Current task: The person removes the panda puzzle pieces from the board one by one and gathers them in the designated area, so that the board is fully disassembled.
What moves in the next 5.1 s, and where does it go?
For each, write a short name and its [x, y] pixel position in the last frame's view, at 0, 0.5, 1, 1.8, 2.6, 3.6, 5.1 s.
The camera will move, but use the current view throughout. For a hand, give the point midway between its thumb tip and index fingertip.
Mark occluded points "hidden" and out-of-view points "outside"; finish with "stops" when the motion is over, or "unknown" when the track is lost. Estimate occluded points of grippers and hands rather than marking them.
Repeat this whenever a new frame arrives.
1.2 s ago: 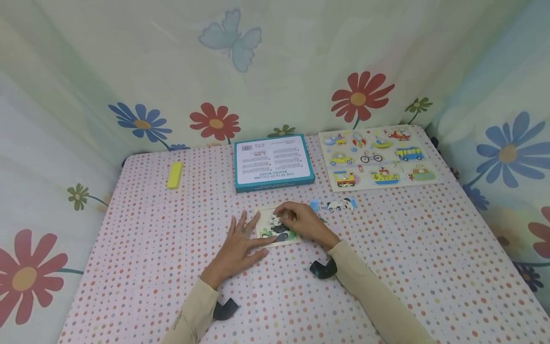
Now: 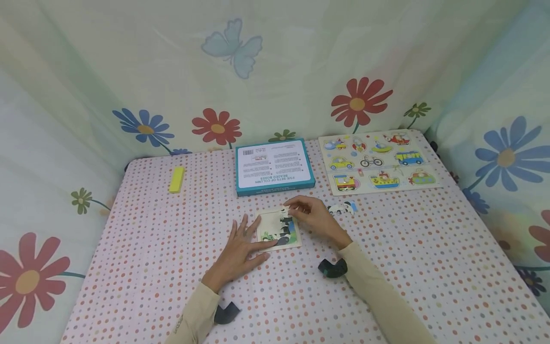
panda torso puzzle piece: [285, 214] [331, 214] [338, 224] stops
blue-edged puzzle piece: [291, 226] [291, 226] [291, 226] [291, 226] [289, 227] [289, 227] [310, 216]
right hand: [299, 209] [347, 212] [353, 219] [348, 215] [296, 221] [298, 222] [319, 208]

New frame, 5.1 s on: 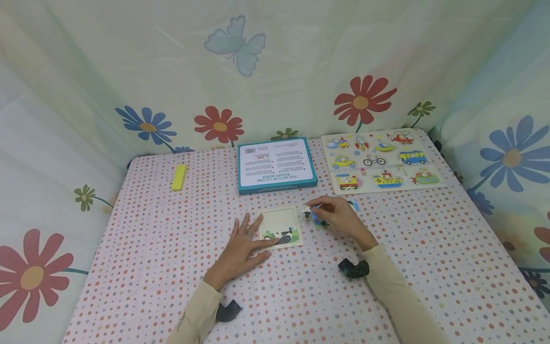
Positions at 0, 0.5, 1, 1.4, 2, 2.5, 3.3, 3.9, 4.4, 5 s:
blue-edged puzzle piece: [312, 215] [357, 213] [363, 222] stops
right hand: [322, 208] [368, 205] [374, 216] [373, 215] [367, 206] [293, 222] [285, 219] stops

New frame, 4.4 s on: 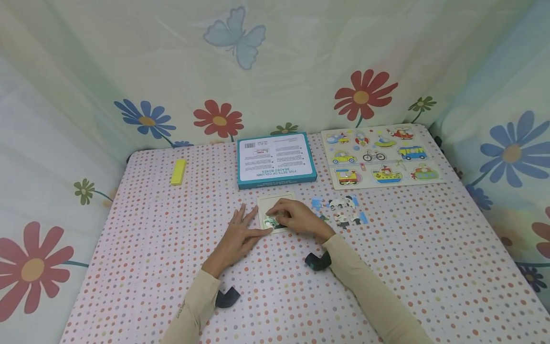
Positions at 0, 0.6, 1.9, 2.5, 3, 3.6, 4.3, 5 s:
right hand: [283, 216] [283, 215] [286, 214] [289, 204] [286, 210] [284, 213] stops

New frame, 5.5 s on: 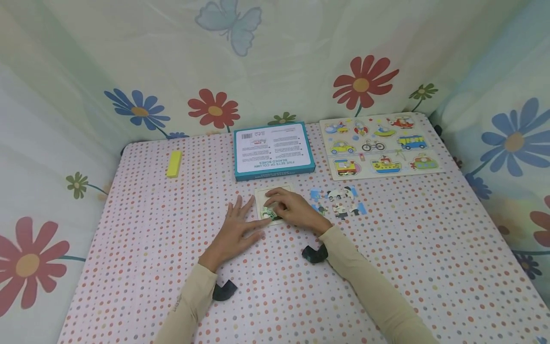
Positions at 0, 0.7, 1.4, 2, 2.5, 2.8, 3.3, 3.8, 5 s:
green bamboo corner puzzle piece: [267, 213] [268, 213] [268, 213] [268, 213] [268, 213] [268, 213] [269, 210] [289, 199] [325, 233]
right hand: [281, 207] [283, 204] [282, 204] [280, 207] [281, 206] [280, 205] [283, 201] [304, 190] [340, 225]

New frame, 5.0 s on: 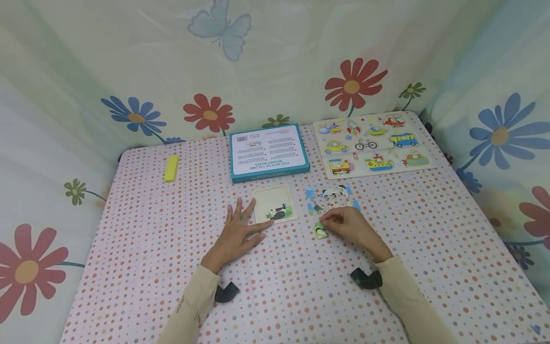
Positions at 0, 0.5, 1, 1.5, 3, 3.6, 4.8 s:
black panda leg puzzle piece: [277, 213] [277, 213] [277, 213] [277, 214] [274, 214] [274, 214] [287, 201]
right hand: [335, 223] [337, 220] [294, 203] [292, 205] [291, 210] [290, 210] [306, 196]

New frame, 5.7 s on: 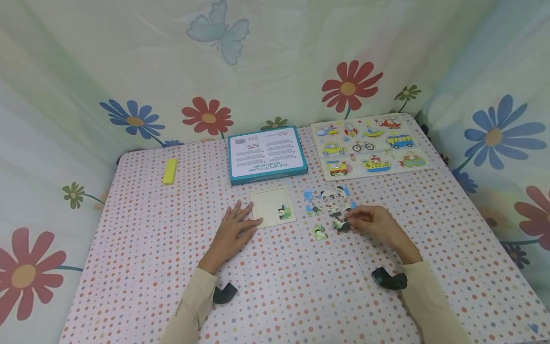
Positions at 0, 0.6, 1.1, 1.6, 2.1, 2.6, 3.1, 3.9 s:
right hand: [361, 219] [357, 222] [355, 215] [299, 204] [297, 208] [296, 207] [295, 209] [297, 205]

